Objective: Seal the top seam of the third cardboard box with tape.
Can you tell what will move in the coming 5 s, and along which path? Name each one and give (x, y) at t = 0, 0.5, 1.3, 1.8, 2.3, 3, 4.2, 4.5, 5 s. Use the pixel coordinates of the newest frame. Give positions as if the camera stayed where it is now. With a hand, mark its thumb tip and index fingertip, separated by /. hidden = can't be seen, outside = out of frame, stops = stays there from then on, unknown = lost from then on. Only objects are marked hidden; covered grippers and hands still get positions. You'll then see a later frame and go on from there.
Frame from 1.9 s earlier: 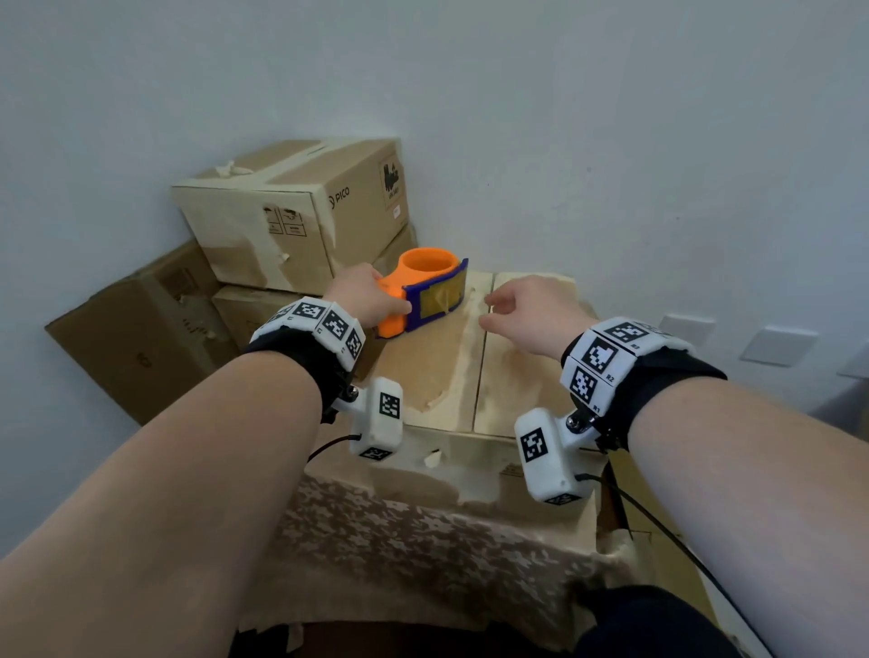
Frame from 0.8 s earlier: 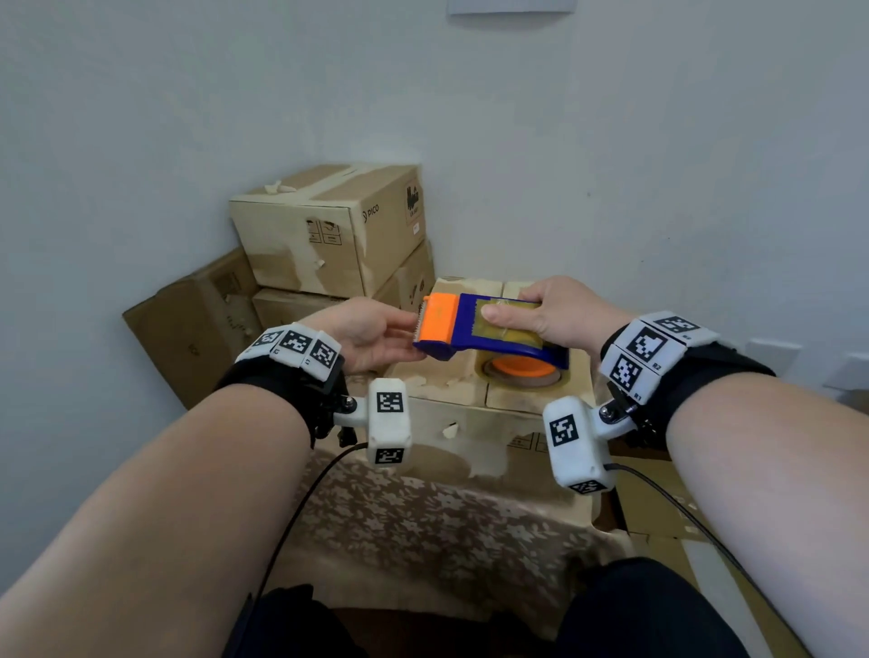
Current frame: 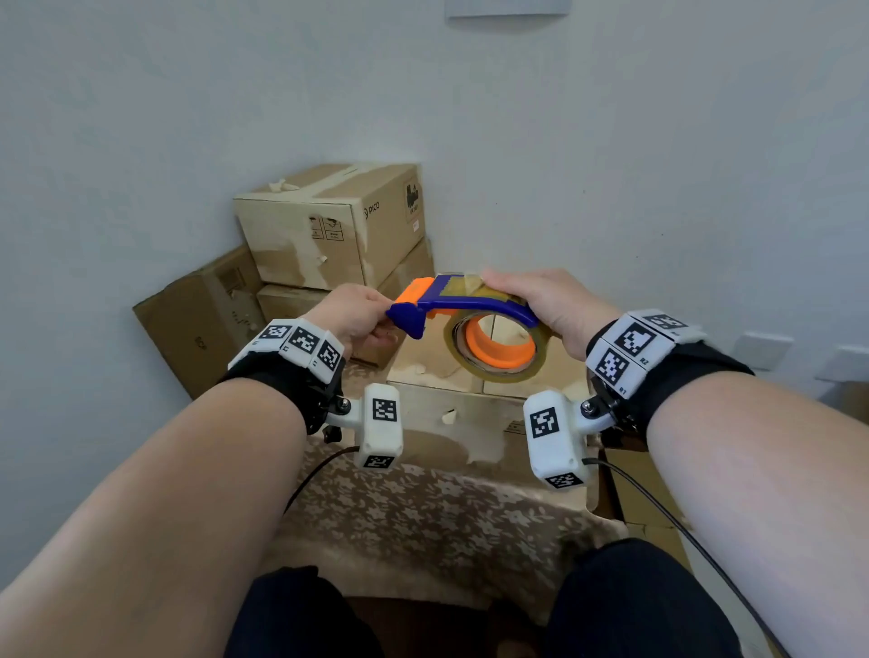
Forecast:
orange and blue tape dispenser: (475, 323) (534, 336) (511, 374) (504, 375) (503, 379) (469, 378) (456, 381) stops
left hand: (392, 318)/(400, 319) (373, 319)/(377, 329) (377, 362)/(367, 394) (385, 365)/(354, 391) (387, 366)/(360, 393) (397, 370)/(363, 394) (382, 389)/(379, 376) (386, 397)/(380, 381) (364, 351)/(397, 367)
right hand: (477, 273)/(486, 300) (517, 282)/(537, 309) (481, 332)/(521, 349) (474, 338)/(509, 356) (476, 342)/(508, 358) (410, 406)/(422, 349) (421, 432)/(386, 368) stops

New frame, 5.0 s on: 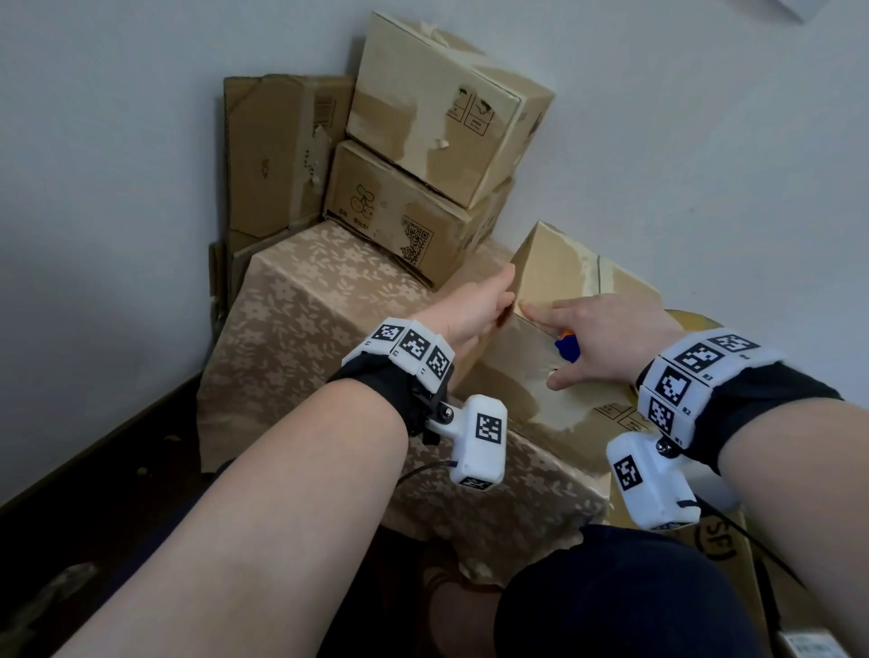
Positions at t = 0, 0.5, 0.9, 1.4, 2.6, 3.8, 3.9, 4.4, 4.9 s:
orange and blue tape dispenser: (600, 345) (599, 343) (600, 344) (636, 342) (635, 337) (694, 378) (693, 377) (721, 394) (735, 416)
cardboard box with torn top seam: (554, 342) (554, 342) (554, 342) (554, 342) (560, 333) (560, 331) (560, 331) (562, 330) (567, 330)
left hand: (511, 270)/(511, 300) (503, 277)/(495, 298) (512, 277)/(513, 308) (511, 352)/(544, 309) (518, 325)/(536, 284) (553, 372)/(586, 302) (562, 380)/(591, 307) (565, 390)/(586, 314) (582, 395)/(608, 323)
right hand: (537, 379)/(517, 301) (537, 380)/(516, 301) (538, 376)/(517, 298) (541, 379)/(543, 328) (666, 296)/(642, 320) (703, 336)/(704, 361) (702, 333)/(699, 359) (748, 354)/(712, 374) (761, 383)/(736, 400)

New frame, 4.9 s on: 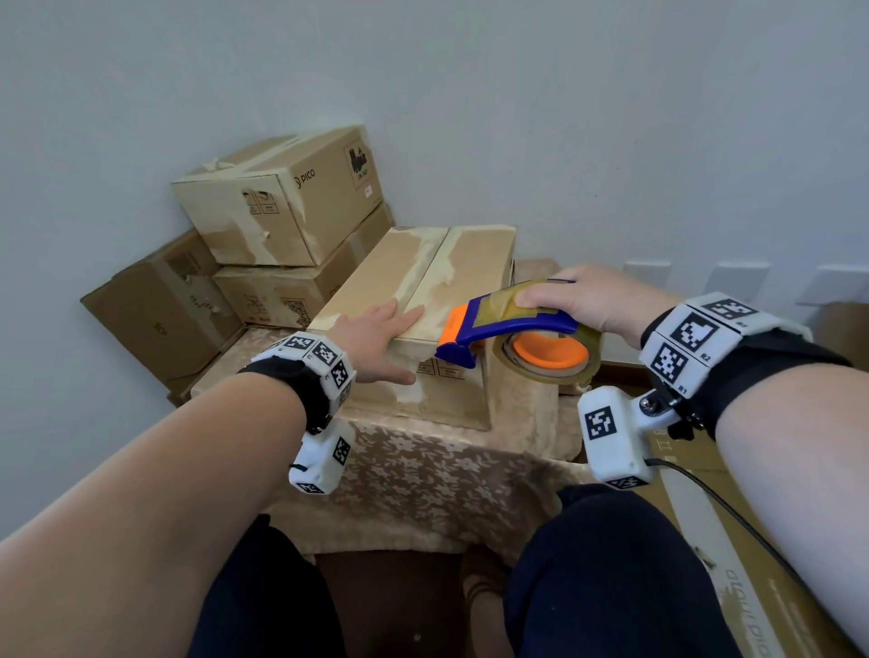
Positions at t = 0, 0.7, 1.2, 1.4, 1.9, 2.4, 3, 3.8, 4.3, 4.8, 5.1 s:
orange and blue tape dispenser: (523, 332) (475, 331) (468, 329) (479, 328) (513, 344) (462, 350) (500, 363) (472, 366) (471, 354) (471, 342) (470, 339)
cardboard box with torn top seam: (421, 319) (407, 310) (405, 305) (408, 300) (413, 297) (402, 294) (415, 290) (411, 292) stops
left hand: (416, 377)/(421, 302) (417, 349)/(424, 295) (406, 347)/(415, 295) (405, 346)/(417, 295) (406, 345)/(414, 291) (399, 370)/(419, 291) (402, 376)/(422, 293) (417, 313)/(417, 294) (419, 322)/(413, 308) (421, 321)/(413, 308) (418, 321)/(410, 316)
right hand: (511, 295)/(531, 314) (467, 294)/(484, 318) (466, 300)/(484, 325) (475, 299)/(485, 320) (509, 316)/(525, 341) (462, 326)/(474, 348) (502, 333)/(498, 350) (461, 328)/(477, 353) (460, 310)/(480, 325) (469, 299)/(481, 315) (468, 299)/(478, 312)

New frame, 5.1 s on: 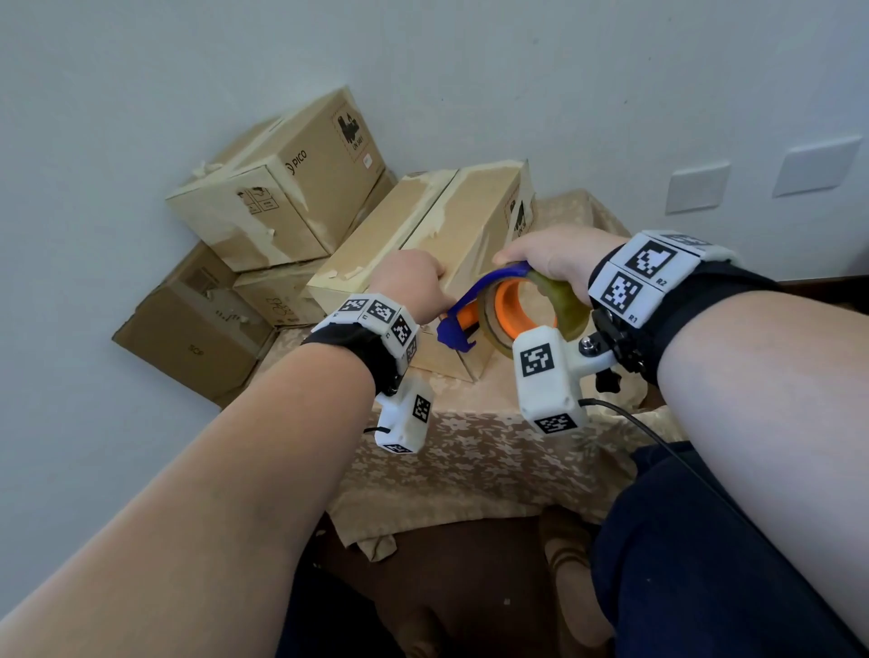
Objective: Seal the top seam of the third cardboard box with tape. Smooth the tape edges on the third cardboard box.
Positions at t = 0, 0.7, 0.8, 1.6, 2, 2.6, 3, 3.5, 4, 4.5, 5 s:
orange and blue tape dispenser: (511, 307) (545, 295) (535, 261) (360, 241) (383, 261) stops
cardboard box with torn top seam: (430, 266) (430, 264) (425, 265) (405, 281) (411, 276) (416, 290) (416, 294) stops
left hand: (447, 293)/(437, 289) (453, 312)/(441, 298) (454, 323)/(441, 299) (411, 302)/(420, 273) (405, 301)/(419, 284) (448, 325)/(456, 294) (441, 320)/(459, 286) (441, 316)/(458, 284) (444, 316)/(457, 283) (447, 319)/(457, 298) (447, 310)/(464, 300)
right hand: (499, 259)/(514, 273) (548, 251)/(560, 264) (547, 225)/(566, 249) (421, 244)/(411, 215) (452, 272)/(436, 271) (494, 320)/(448, 284) (478, 337)/(453, 288) (464, 338)/(451, 281) (455, 325)/(456, 281) (451, 318)/(461, 280) (489, 286)/(483, 292)

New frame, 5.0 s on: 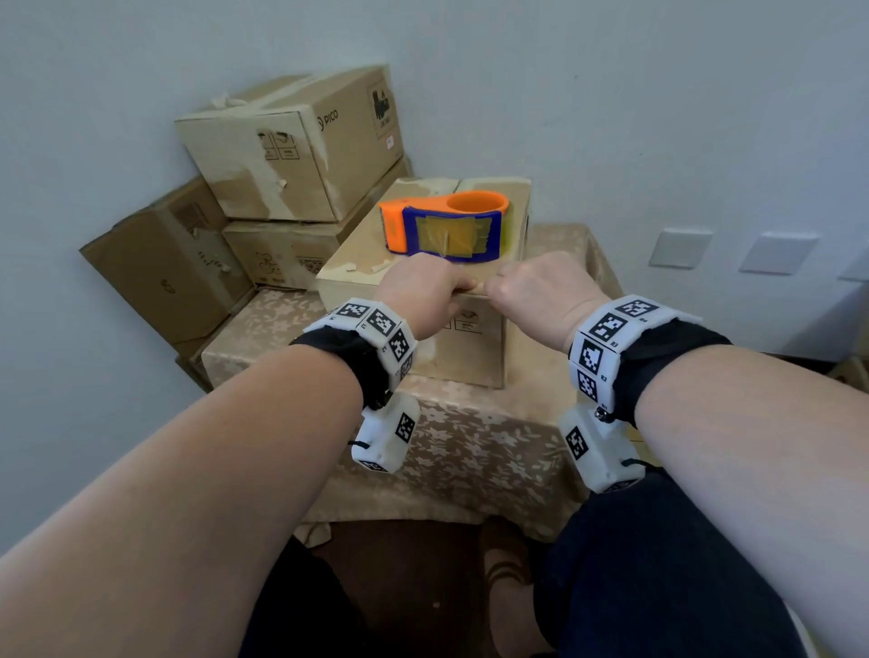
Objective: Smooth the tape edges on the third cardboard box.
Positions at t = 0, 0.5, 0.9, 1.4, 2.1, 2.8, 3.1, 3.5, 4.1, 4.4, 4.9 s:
cardboard box with torn top seam: (432, 277) (459, 286) (453, 294) (449, 290) stops
left hand: (461, 296)/(478, 290) (519, 291)/(525, 263) (329, 297)/(386, 266) (358, 343)/(392, 285) (377, 337)/(388, 276) (377, 322)/(397, 276) (378, 318)/(399, 277) (375, 314)/(398, 281) (382, 282)/(384, 285) (394, 304)/(392, 271) (395, 310)/(395, 271)
right hand: (513, 279)/(502, 286) (592, 267)/(576, 278) (445, 331)/(450, 292) (394, 323)/(405, 308) (370, 305)/(408, 300) (382, 329)/(417, 312) (390, 338)/(415, 309) (390, 338)/(413, 309) (394, 283)/(406, 285) (392, 302)/(410, 301) (394, 310)/(408, 298)

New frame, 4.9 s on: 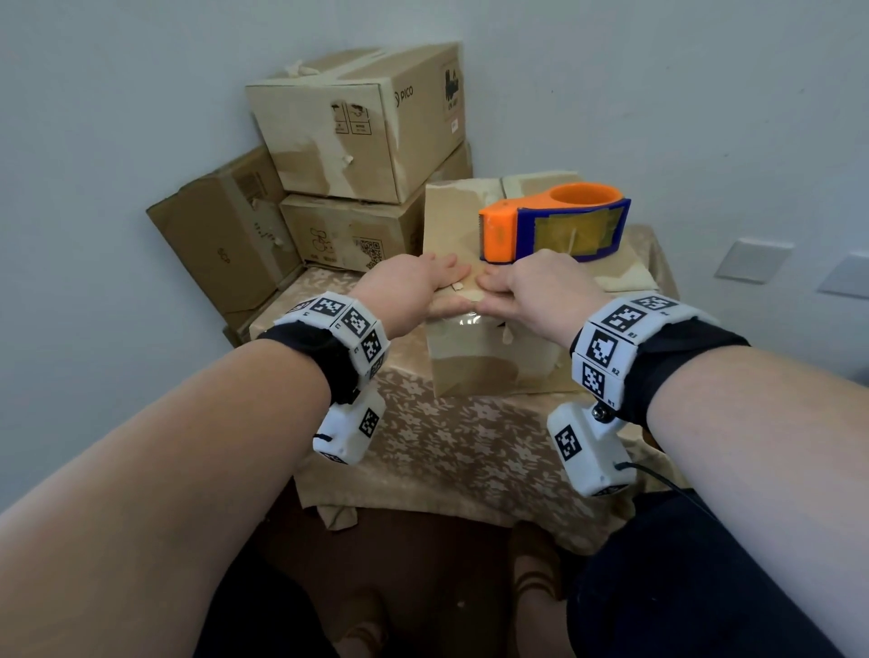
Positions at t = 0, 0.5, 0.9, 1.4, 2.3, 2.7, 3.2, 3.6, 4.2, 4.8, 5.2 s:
cardboard box with torn top seam: (524, 281) (524, 281) (524, 279) (505, 288) stops
left hand: (471, 300)/(470, 259) (469, 311)/(470, 260) (456, 326)/(465, 260) (470, 303)/(441, 273) (507, 303)/(476, 284) (499, 314)/(482, 267) (546, 293)/(494, 294) (564, 294)/(536, 287) (563, 317)/(535, 284) (570, 312)/(530, 295) (538, 312)/(555, 272)
right hand: (470, 300)/(481, 289) (469, 305)/(485, 293) (471, 309)/(478, 287) (515, 278)/(524, 269) (506, 300)/(539, 289) (509, 311)/(535, 286) (577, 279)/(593, 274) (572, 298)/(584, 291) (578, 322)/(584, 288) (588, 311)/(583, 284) (602, 309)/(581, 300)

